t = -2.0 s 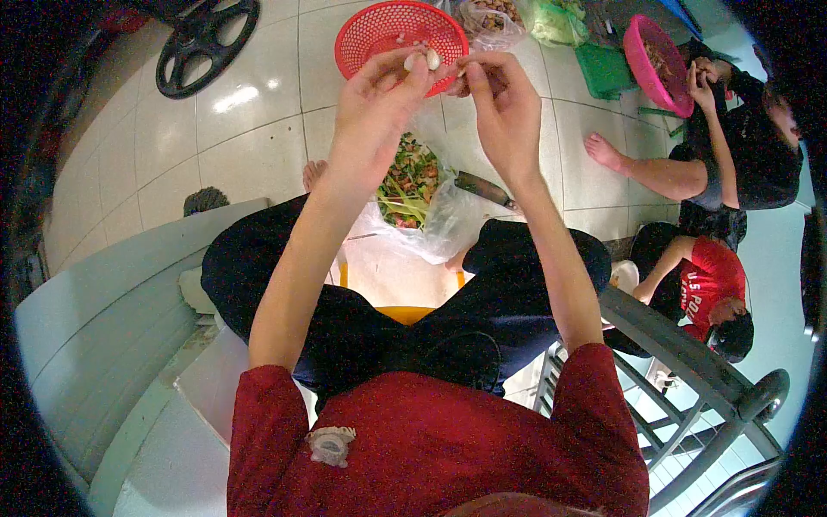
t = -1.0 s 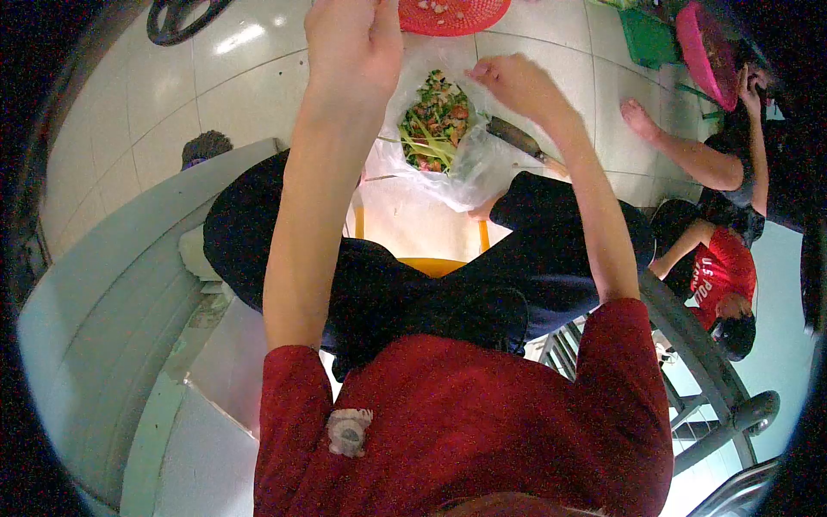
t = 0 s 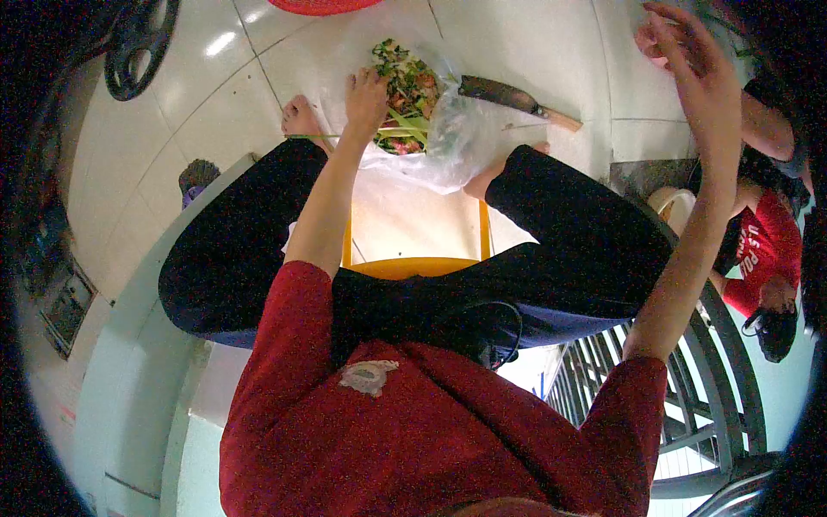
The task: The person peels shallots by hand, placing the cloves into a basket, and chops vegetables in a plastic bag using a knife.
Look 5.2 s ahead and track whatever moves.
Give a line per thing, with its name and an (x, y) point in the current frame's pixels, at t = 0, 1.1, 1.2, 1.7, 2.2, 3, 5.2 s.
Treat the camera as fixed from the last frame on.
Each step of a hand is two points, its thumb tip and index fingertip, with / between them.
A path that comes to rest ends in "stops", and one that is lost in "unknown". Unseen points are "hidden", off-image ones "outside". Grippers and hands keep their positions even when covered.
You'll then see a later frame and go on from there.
knife with wooden handle: (519, 100) (519, 100) (519, 100) (518, 98) (533, 105) (478, 93) (423, 150)
left hand: (386, 87)/(387, 78) (373, 80)/(380, 82) (366, 80)/(381, 82) (384, 100)/(380, 92) (376, 91)/(381, 83) (381, 99)/(380, 98) (377, 98)/(374, 95)
right hand: (659, 12)/(658, 11) (626, 61)/(616, 56) (592, 102)/(589, 77) (544, 117)/(551, 104) (548, 140)/(556, 128) (504, 125)/(531, 151) (441, 169)/(432, 151)

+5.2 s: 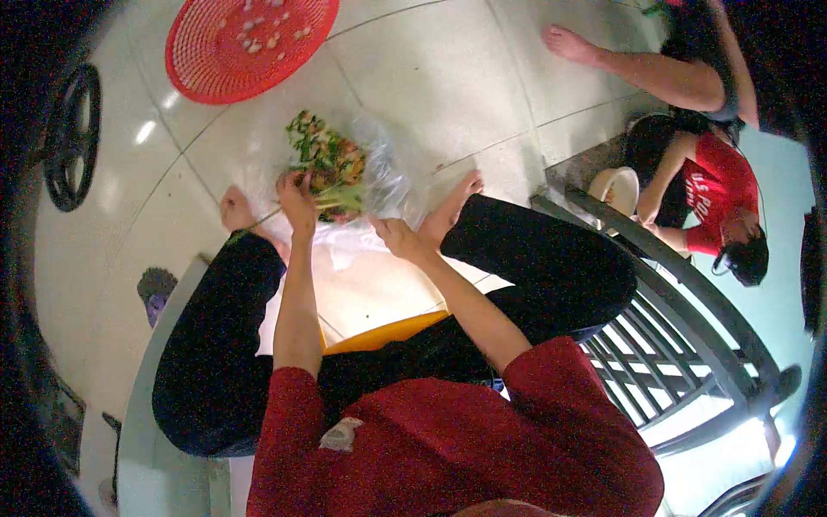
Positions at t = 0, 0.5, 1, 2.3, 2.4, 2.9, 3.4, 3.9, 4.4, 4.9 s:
small pale shallot: hidden hidden hidden hidden hidden hidden (238, 242) (220, 245) (99, 321) (99, 347)
knife with wooden handle: (362, 216) (376, 194) (355, 218) stops
left hand: (306, 176)/(301, 173) (299, 193)/(294, 188) (295, 189)/(306, 165) (275, 216)/(273, 191) (258, 219)/(255, 192) (210, 231)/(205, 195) (252, 265)/(235, 249) (240, 278)/(212, 269) (132, 328)/(101, 345) (128, 356)/(82, 366)
right hand: (382, 227)/(370, 213) (389, 215)/(403, 211) (405, 193)/(410, 180) (279, 64)/(292, 58) (291, 113)/(299, 106) (329, 247)/(302, 223) (267, 237)/(265, 220) (244, 231)/(248, 215) (134, 343)/(107, 279) (136, 354)/(99, 314)

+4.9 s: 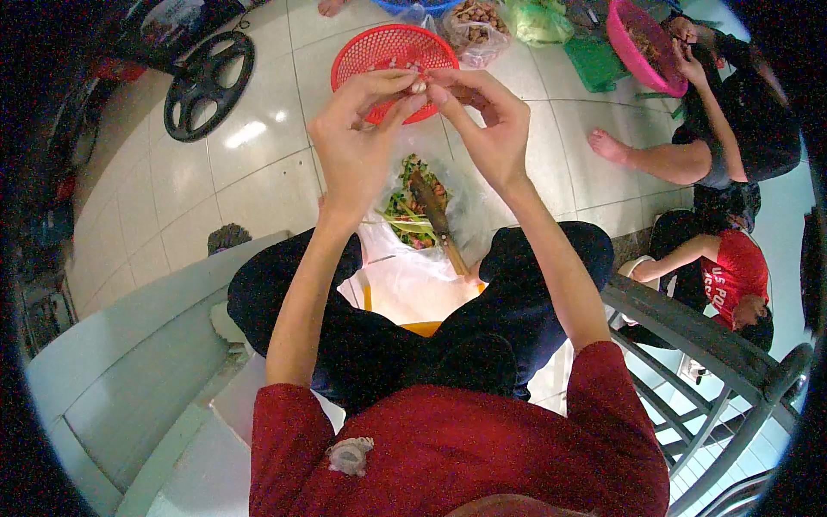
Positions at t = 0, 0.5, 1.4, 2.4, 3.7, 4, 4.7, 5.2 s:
small pale shallot: (419, 85) (424, 88) (425, 95) (436, 97) hidden (429, 106) (433, 109) (436, 111)
left hand: (413, 101)/(410, 80) (415, 100)/(426, 71) (416, 107)/(427, 81) (424, 98)/(432, 84) (424, 113)/(426, 94) (424, 114)/(427, 92) (432, 121)/(433, 101) (429, 114)/(434, 100)
right hand: (436, 94)/(434, 80) (440, 97)/(439, 87) (439, 106)/(441, 98) (441, 104)/(441, 97) (444, 112)/(443, 103) (443, 114)/(444, 101) (448, 120)/(445, 109) (446, 117)/(446, 110)

